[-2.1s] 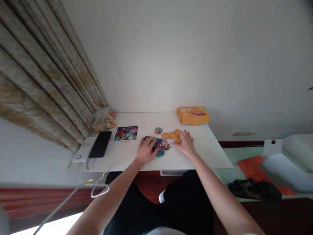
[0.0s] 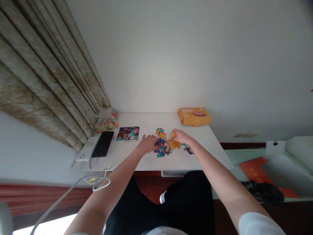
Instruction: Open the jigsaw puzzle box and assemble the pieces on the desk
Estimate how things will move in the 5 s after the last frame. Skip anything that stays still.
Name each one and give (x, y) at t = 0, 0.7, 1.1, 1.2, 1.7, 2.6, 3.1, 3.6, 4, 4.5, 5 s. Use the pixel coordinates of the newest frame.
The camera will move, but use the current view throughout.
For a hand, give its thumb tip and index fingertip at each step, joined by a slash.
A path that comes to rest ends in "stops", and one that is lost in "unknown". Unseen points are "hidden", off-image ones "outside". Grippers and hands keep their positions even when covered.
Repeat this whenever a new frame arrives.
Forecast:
pile of colorful jigsaw pieces: (164, 144) (162, 145) (161, 147) (161, 147) (162, 144) (162, 142) (162, 142) (162, 142) (163, 142) (164, 138) (160, 137)
left hand: (159, 144)/(159, 141) (160, 137)/(162, 132) (162, 130)/(164, 129) (163, 130)/(164, 130) (162, 137)/(164, 138) (158, 148)/(158, 141) (157, 148)/(157, 141) (157, 148)/(158, 141) (159, 148)/(157, 140) (158, 140)/(158, 134) (151, 142)/(149, 134)
right hand: (173, 141)/(172, 136) (172, 147)/(170, 139) (170, 141)/(172, 137) (169, 138)/(173, 136) (172, 128)/(177, 130) (177, 139)/(180, 135) (173, 145)/(175, 139) (178, 141)/(174, 139) (178, 150)/(182, 142) (165, 146)/(169, 137) (162, 140)/(163, 134)

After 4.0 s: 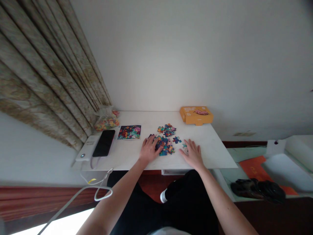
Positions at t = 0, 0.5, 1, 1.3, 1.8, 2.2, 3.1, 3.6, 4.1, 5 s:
pile of colorful jigsaw pieces: (165, 140) (167, 137) (162, 135) (163, 133) (164, 131) (162, 130) (161, 129) (161, 130) (163, 129) (160, 132)
left hand: (161, 147)/(160, 138) (161, 139)/(160, 132) (154, 141)/(151, 133) (166, 145)/(164, 134) (160, 124)/(161, 120) (166, 144)/(164, 134) (161, 125)/(159, 121) (160, 133)/(160, 127) (161, 125)/(161, 123) (159, 120)/(159, 119)
right hand: (180, 149)/(184, 140) (168, 145)/(171, 136) (165, 139)/(165, 132) (168, 127)/(168, 124) (160, 146)/(162, 136) (166, 123)/(166, 119) (164, 141)/(169, 131) (165, 124)/(164, 121) (164, 133)/(166, 126) (151, 147)/(155, 135)

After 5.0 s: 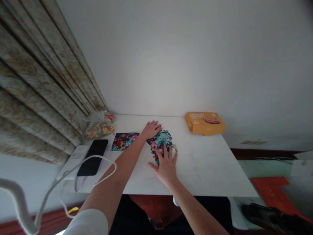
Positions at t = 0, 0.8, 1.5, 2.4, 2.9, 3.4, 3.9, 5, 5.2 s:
pile of colorful jigsaw pieces: (162, 141) (163, 139) (164, 137) (166, 133) (168, 135) (166, 134) (166, 134) (165, 130) (163, 127)
left hand: (161, 127)/(161, 126) (162, 128)/(162, 123) (161, 136)/(160, 130) (163, 137)/(161, 131) (171, 123)/(171, 120) (163, 130)/(164, 126) (164, 127)/(164, 123) (160, 138)/(158, 131) (161, 140)/(158, 133)
right hand: (150, 162)/(156, 147) (161, 148)/(168, 138) (170, 131)/(169, 128) (172, 132)/(168, 129) (152, 159)/(158, 146) (170, 137)/(172, 130) (157, 153)/(164, 139) (165, 144)/(168, 133) (167, 136)/(169, 129)

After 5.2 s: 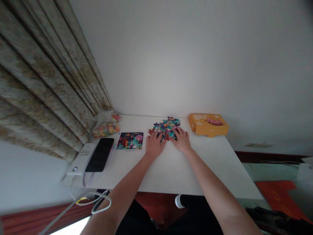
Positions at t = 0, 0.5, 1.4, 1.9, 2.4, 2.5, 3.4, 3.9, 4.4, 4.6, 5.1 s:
blue and orange jigsaw piece: hidden hidden (175, 131) (171, 159) (165, 163) (165, 163) (164, 167) stops
reddish-brown jigsaw piece: hidden (167, 136) (167, 136) (167, 136) (167, 136) (167, 136) (167, 136) (167, 142) (167, 148) (166, 154) (164, 155)
dark blue jigsaw piece: hidden hidden hidden (178, 138) (178, 138) (178, 138) (178, 138) (179, 137) (179, 137) (178, 137) (173, 153)
left hand: (165, 140)/(162, 133) (157, 146)/(155, 140) (159, 148)/(156, 139) (156, 147)/(154, 141) (155, 150)/(156, 147) (156, 152)/(158, 148) (156, 145)/(159, 140) (169, 141)/(169, 137) (168, 155)/(170, 150) (166, 166)/(168, 155) (165, 166)/(167, 157)
right hand: (170, 136)/(172, 129) (164, 128)/(163, 122) (171, 129)/(173, 126) (171, 155)/(171, 151) (165, 161)/(166, 155) (164, 163)/(165, 157) (176, 145)/(178, 139) (177, 138)/(180, 132) (178, 138)/(180, 133) (176, 139)/(178, 134) (172, 155)/(172, 152)

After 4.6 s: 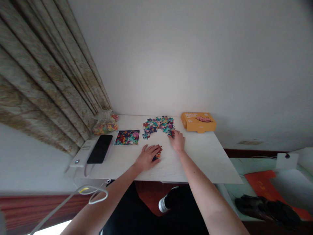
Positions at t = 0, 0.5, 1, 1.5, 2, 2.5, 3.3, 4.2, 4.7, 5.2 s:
reddish-brown jigsaw piece: (159, 148) (156, 150) (152, 149) stops
dark blue jigsaw piece: (171, 134) (165, 147) (165, 150) stops
reddish-brown jigsaw piece: (146, 125) (146, 125) (145, 124) (144, 122) (144, 121) (145, 151) hidden hidden hidden hidden
orange multicolored jigsaw piece: hidden hidden hidden hidden hidden hidden hidden (162, 127) (167, 139) (167, 141)
left hand: (159, 159)/(162, 149) (158, 159)/(160, 151) (144, 124)/(145, 120) (147, 127)/(145, 123) (145, 122)/(142, 120) (144, 146)/(145, 147) (153, 158)/(154, 150) (153, 159)/(154, 150) (152, 158)/(154, 149) (151, 154)/(152, 146)
right hand: (170, 135)/(171, 131) (165, 150)/(165, 147) (163, 152)/(164, 147) (163, 151)/(164, 147) (163, 151)/(164, 147) (164, 151)/(165, 147) (158, 130)/(159, 127) (161, 130)/(162, 125) (166, 143)/(167, 139) (166, 142)/(168, 141)

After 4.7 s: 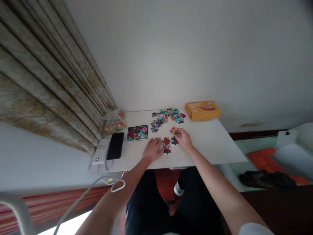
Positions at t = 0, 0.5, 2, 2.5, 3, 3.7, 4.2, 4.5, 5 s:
reddish-brown jigsaw piece: hidden hidden hidden (153, 143) (153, 143) (157, 139) stops
orange multicolored jigsaw piece: (175, 131) (175, 132) (181, 130) (180, 129) (181, 129) (171, 150) (166, 149) stops
left hand: (164, 149)/(164, 141) (162, 145)/(161, 138) (165, 152)/(167, 148) (164, 153)/(169, 149) (167, 150)/(167, 147) (161, 148)/(165, 145) stops
right hand: (174, 134)/(175, 131) (175, 133)/(176, 132) (182, 133)/(181, 126) (181, 132)/(180, 126) (181, 131)/(180, 125) (173, 148)/(173, 146) (169, 149)/(165, 146) (165, 152)/(163, 150) (164, 156)/(161, 153)

